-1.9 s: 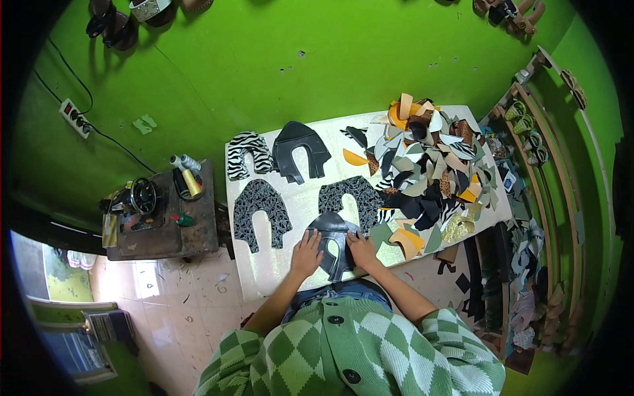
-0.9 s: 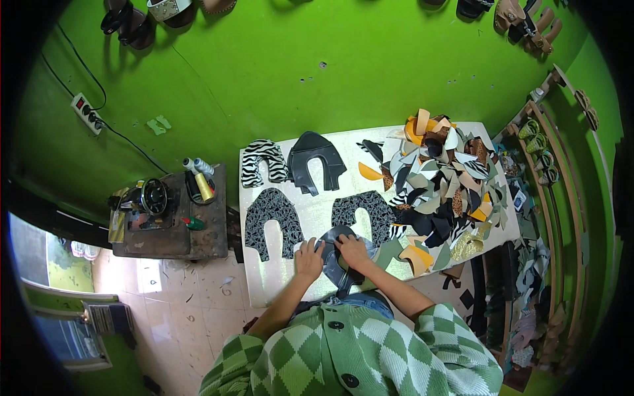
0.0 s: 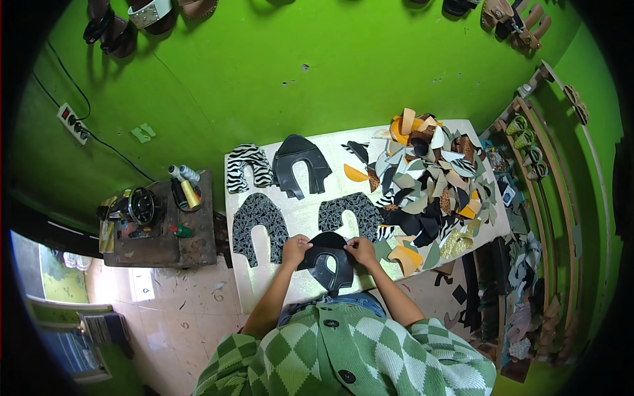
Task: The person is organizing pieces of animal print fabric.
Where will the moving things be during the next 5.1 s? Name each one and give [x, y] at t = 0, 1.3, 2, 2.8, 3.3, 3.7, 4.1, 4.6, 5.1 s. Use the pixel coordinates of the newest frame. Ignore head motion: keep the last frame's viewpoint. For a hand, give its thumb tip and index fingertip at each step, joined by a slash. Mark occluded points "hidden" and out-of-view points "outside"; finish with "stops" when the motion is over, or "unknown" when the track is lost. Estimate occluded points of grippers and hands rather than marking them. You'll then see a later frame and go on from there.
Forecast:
black leather shoe upper with toe cap: [328, 248] [325, 244] [326, 241] [324, 243] [324, 241] [323, 234] [322, 215] [305, 164] [299, 155]
left hand: [311, 247]/[308, 243] [310, 239]/[307, 236] [315, 239]/[314, 238] [317, 241]/[315, 234] [321, 241]/[319, 229] [317, 233]/[312, 221] [315, 217]/[307, 206] [288, 168]/[283, 166] [282, 162]/[278, 156]
right hand: [345, 248]/[350, 244] [341, 241]/[344, 243] [342, 242]/[344, 240] [332, 246]/[335, 246] [328, 242]/[332, 241] [333, 237]/[336, 238] [338, 213]/[340, 219] [322, 157]/[321, 158] [315, 150]/[318, 151]

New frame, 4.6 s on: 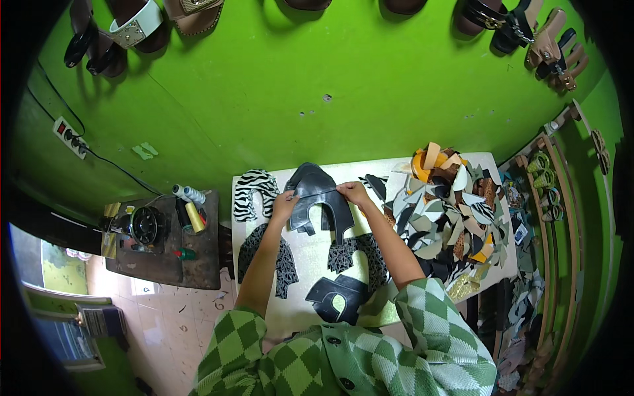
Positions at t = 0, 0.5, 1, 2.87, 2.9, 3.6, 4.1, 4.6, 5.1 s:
black leather toe cap: hidden hidden hidden hidden hidden hidden [415, 234] [327, 268] [324, 268]
left hand: [299, 197]/[294, 193] [293, 190]/[289, 184] [310, 197]/[304, 186] [326, 297]/[323, 283] [326, 297]/[323, 283] [320, 295]/[310, 278] [319, 289]/[310, 275] [315, 286]/[313, 275] [311, 287]/[310, 278]
right hand: [336, 188]/[335, 189] [329, 179]/[332, 179] [322, 193]/[326, 181] [374, 266]/[376, 255] [377, 259]/[379, 249] [385, 248]/[386, 243] [394, 244]/[398, 238] [355, 266]/[352, 254] [334, 266]/[327, 254]

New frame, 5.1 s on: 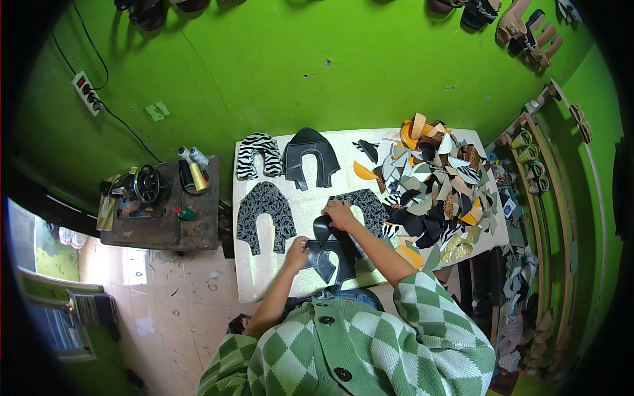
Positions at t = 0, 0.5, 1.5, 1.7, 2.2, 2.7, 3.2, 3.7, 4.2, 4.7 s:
black leather toe cap: [322, 228] [334, 234] [328, 233] [327, 233] [328, 233] [326, 234] [325, 234] [323, 236] [328, 233] [330, 235]
left hand: [308, 250]/[307, 241] [311, 245]/[309, 241] [311, 241]/[308, 238] [311, 242]/[308, 238] [312, 244]/[315, 240] [321, 258]/[324, 244] [321, 260]/[323, 245] [323, 262]/[323, 245] [328, 262]/[325, 244] [329, 263]/[326, 244]
right hand: [331, 226]/[325, 214] [341, 238]/[344, 233] [346, 238]/[347, 234] [345, 238]/[347, 235] [345, 238]/[344, 236] [334, 242]/[340, 234] [331, 244]/[339, 238] [328, 246]/[335, 242] [336, 242]/[345, 238] [349, 244]/[358, 241]

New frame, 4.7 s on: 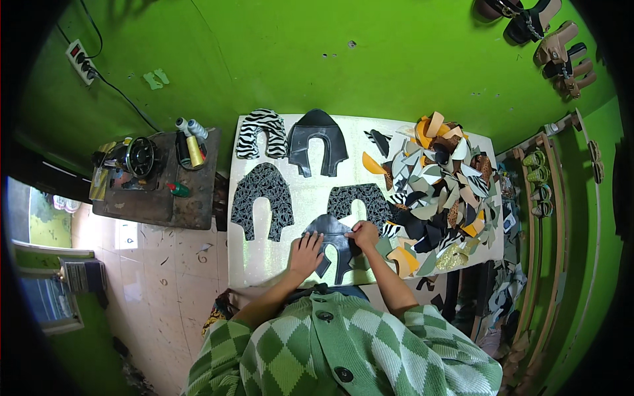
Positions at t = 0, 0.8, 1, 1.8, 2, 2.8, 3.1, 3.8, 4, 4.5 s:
black U-shaped leather piece: [334, 242] [333, 240] [331, 240] [323, 242] [323, 242] [319, 243] [320, 244] [330, 239] stops
black leather toe cap: [327, 225] [326, 223] [323, 223] [318, 224] [319, 224] [314, 223] [314, 224] [324, 223] stops
left hand: [322, 255]/[321, 235] [320, 256]/[319, 236] [322, 258]/[319, 237] [317, 261]/[312, 239] [315, 261]/[309, 239] [314, 264]/[308, 240] [316, 263]/[310, 241] [317, 250]/[314, 234] [317, 247]/[314, 232] [311, 231]/[304, 223]
right hand: [345, 236]/[355, 234] [344, 234]/[352, 231] [335, 232]/[342, 230] [325, 234]/[331, 231] [324, 233]/[330, 230] [314, 228]/[323, 226] [311, 234]/[320, 231] [345, 227]/[351, 226] [342, 231]/[348, 227] [341, 232]/[345, 230]

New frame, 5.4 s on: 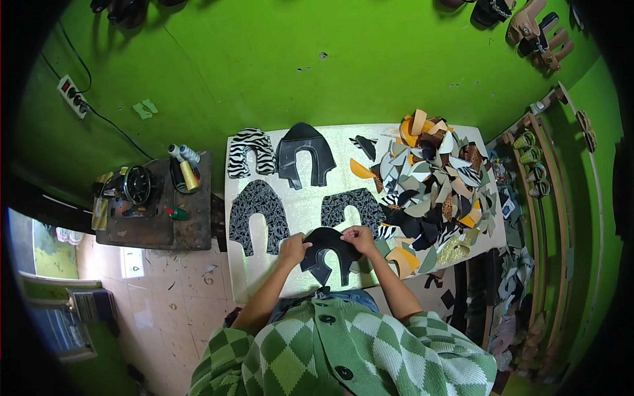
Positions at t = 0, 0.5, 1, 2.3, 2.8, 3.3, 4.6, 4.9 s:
black U-shaped leather piece: [330, 247] [312, 175] [302, 150] [303, 147] stops
black leather toe cap: [325, 236] [309, 158] [300, 135] stops
black U-shaped leather piece: hidden [335, 242] [335, 242] [335, 242] [335, 242] [335, 242] [329, 244] [321, 253]
black leather toe cap: hidden hidden hidden hidden hidden hidden [336, 217] [329, 230]
left hand: [310, 246]/[303, 241] [290, 168]/[286, 166] [285, 145]/[276, 139] [297, 169]/[292, 151] [304, 223]/[300, 204] [304, 242]/[299, 223] [307, 262]/[304, 257] [294, 261]/[297, 256]
right hand: [342, 239]/[344, 236] [328, 167]/[333, 164] [319, 143]/[327, 141] [354, 156]/[353, 144] [401, 198]/[401, 196] [398, 180]/[403, 172] [349, 230]/[349, 225] [345, 240]/[346, 231]

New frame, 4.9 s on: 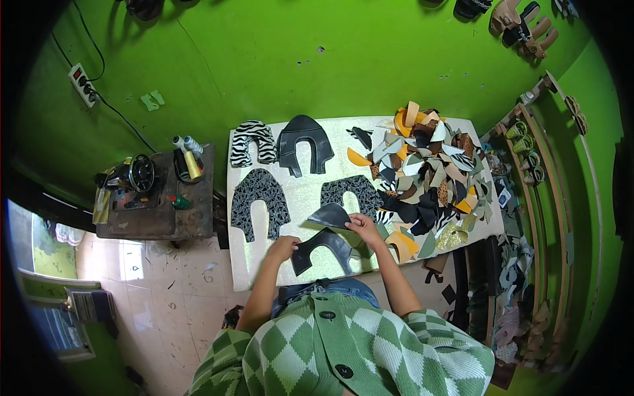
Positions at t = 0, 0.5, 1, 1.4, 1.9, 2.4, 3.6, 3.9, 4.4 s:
black leather toe cap: [331, 216] [321, 223] [313, 223] stops
left hand: [296, 249]/[299, 244] [293, 230]/[294, 225] [296, 233]/[293, 231] [298, 234]/[294, 232] [298, 234]/[294, 232] [298, 234]/[294, 231] [315, 255]/[310, 236] unknown
right hand: [346, 225]/[347, 218] [338, 229]/[339, 223] [333, 229]/[333, 225] [332, 233]/[334, 223] [335, 229]/[337, 224] [336, 230]/[336, 225] [326, 249]/[323, 234] stops

